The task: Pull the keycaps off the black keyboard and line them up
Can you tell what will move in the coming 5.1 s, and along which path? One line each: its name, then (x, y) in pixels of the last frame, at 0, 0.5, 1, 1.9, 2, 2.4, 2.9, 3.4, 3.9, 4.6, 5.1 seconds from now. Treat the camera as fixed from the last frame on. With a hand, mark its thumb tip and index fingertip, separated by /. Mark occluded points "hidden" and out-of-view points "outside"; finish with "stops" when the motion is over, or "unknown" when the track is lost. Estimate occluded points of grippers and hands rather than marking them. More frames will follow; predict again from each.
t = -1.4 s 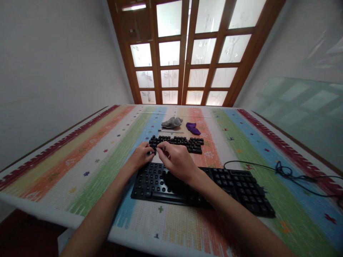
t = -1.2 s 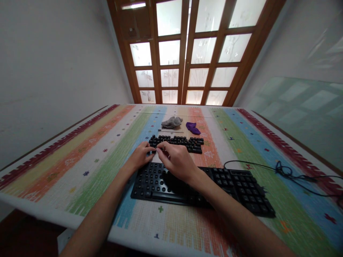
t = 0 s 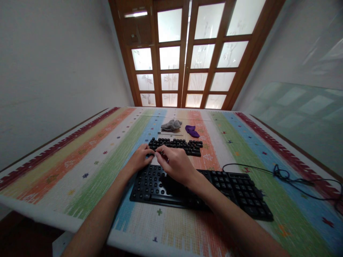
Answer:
metal keycap puller: (163, 156) (164, 156) (155, 166) (159, 190) (157, 192) (143, 190) (144, 177) (149, 169) (163, 167) (197, 173) (200, 173)
small black keycap: (147, 197) (147, 197) (147, 197) (147, 197) hidden hidden hidden hidden (145, 184) (170, 184) (171, 173)
left hand: (152, 156)/(155, 156) (151, 155)/(155, 154) (146, 167)/(147, 169) (143, 190)/(148, 189) (143, 189)/(147, 189) (141, 192)/(145, 195) (143, 190)/(147, 191) (143, 190)/(148, 190) (142, 185)/(148, 182) (172, 190)/(170, 181) (169, 176)/(172, 170)
right hand: (157, 154)/(156, 156) (157, 154)/(157, 156) (148, 173)/(151, 174) (149, 196)/(150, 200) (146, 200)/(148, 203) (139, 199)/(139, 202) (139, 182)/(144, 187) (143, 173)/(147, 182) (154, 171)/(157, 175) (192, 175)/(185, 175) (195, 174)/(190, 177)

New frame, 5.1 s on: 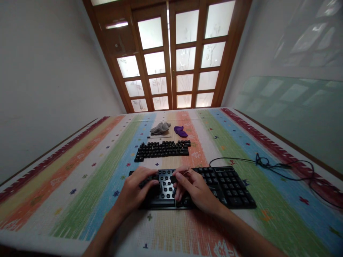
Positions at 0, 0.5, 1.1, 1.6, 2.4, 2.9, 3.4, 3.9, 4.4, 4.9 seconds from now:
metal keycap puller: (183, 172) (184, 171) (182, 174) (183, 174) (184, 173) (185, 173) (167, 205) (164, 211) stops
small black keycap: (157, 176) (146, 158) stops
left hand: (155, 180)/(158, 173) (146, 159)/(149, 160) (146, 161)/(148, 159) (146, 161)/(149, 157) (143, 161)/(144, 154) (145, 196)/(148, 188) (147, 208)/(151, 201) (146, 206)/(150, 203) (144, 206)/(151, 200) (143, 206)/(151, 199)
right hand: (176, 174)/(175, 177) (178, 171)/(176, 176) (174, 176)/(173, 182) (174, 177)/(172, 184) (176, 175)/(176, 183) (179, 176)/(180, 192) (168, 208)/(172, 204) (169, 202)/(170, 206) (167, 206)/(169, 202) (164, 211)/(166, 202)

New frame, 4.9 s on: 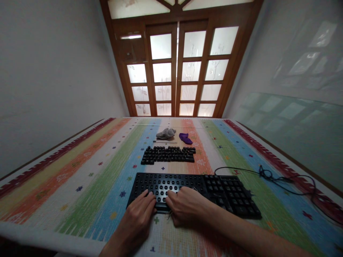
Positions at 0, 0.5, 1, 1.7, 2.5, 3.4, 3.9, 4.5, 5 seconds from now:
metal keycap puller: (170, 213) (171, 213) (171, 213) (174, 212) (174, 209) (185, 203) (185, 201) (186, 202) (185, 204)
right hand: (170, 216)/(172, 206) (170, 214)/(172, 206) (170, 215)/(172, 207) (177, 205)/(178, 205) (177, 206)/(178, 205) (184, 207)/(184, 208) (183, 206)/(185, 208) (184, 208)/(182, 208) (184, 209)/(182, 205)

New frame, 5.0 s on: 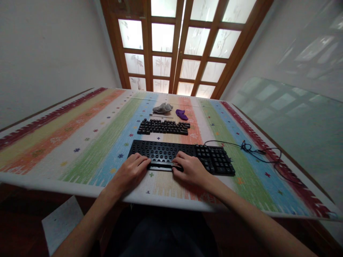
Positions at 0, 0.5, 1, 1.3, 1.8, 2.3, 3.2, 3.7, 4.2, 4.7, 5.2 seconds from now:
black spacebar keycap: (161, 164) (160, 164) (159, 164) (159, 165) (158, 165) (157, 165) (159, 164) (159, 163) (160, 160) (161, 148) (163, 132)
metal keycap puller: (176, 165) (176, 164) (174, 165) (167, 168) (163, 171) (165, 170) (169, 168) (172, 161) (174, 157) (178, 148) (180, 135)
left hand: (146, 165)/(151, 163) (146, 166)/(152, 161) (145, 164)/(151, 160) (145, 163)/(152, 162) (145, 162)/(154, 162) (149, 162)/(151, 168) (145, 163)/(149, 165) (145, 164)/(150, 163) (146, 163)/(151, 162) (146, 150)/(151, 147) (149, 131)/(154, 131)
right hand: (175, 168)/(173, 166) (174, 166)/(173, 166) (174, 167)/(174, 166) (173, 167)/(172, 167) (168, 166)/(166, 166) (165, 166)/(163, 167) (175, 166)/(170, 165) (175, 165)/(170, 164) (176, 162)/(170, 162) (176, 150)/(172, 149) (172, 136)/(172, 136)

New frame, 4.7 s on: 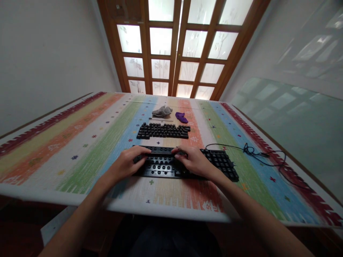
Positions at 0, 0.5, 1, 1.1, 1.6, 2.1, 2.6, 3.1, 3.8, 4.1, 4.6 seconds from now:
black spacebar keycap: (160, 155) (163, 138) (162, 142) (161, 140) stops
metal keycap puller: (178, 153) (180, 140) (176, 139) (175, 138) (174, 140) hidden hidden hidden (177, 161) (176, 173) (175, 180)
left hand: (145, 157)/(151, 153) (149, 137)/(153, 136) (148, 139)/(154, 134) (147, 138)/(151, 134) (143, 136)/(145, 136) (142, 136)/(145, 136) (142, 136)/(144, 137) (143, 137)/(145, 138) (151, 153)/(152, 155) (144, 168)/(146, 170) (144, 172)/(146, 174)
right hand: (177, 156)/(172, 155) (172, 141)/(172, 141) (173, 141)/(172, 140) (172, 142)/(171, 140) (172, 142)/(172, 142) (171, 141)/(171, 142) (170, 140)/(170, 141) (172, 140)/(171, 141) (173, 162)/(174, 165) (176, 172)/(174, 175) (177, 179)/(175, 179)

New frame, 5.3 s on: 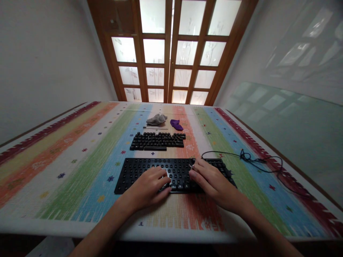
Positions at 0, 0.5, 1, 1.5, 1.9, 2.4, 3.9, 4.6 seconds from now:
metal keycap puller: (192, 167) (206, 169) (205, 177) (201, 184) (196, 184) (185, 183) (175, 164) (179, 162)
right hand: (190, 171)/(191, 181) (194, 171)/(201, 179) (190, 182)/(189, 179) (188, 189)/(187, 186) (185, 189)/(184, 186) (176, 190)/(175, 187) (170, 169)/(173, 175) (174, 167)/(176, 172)

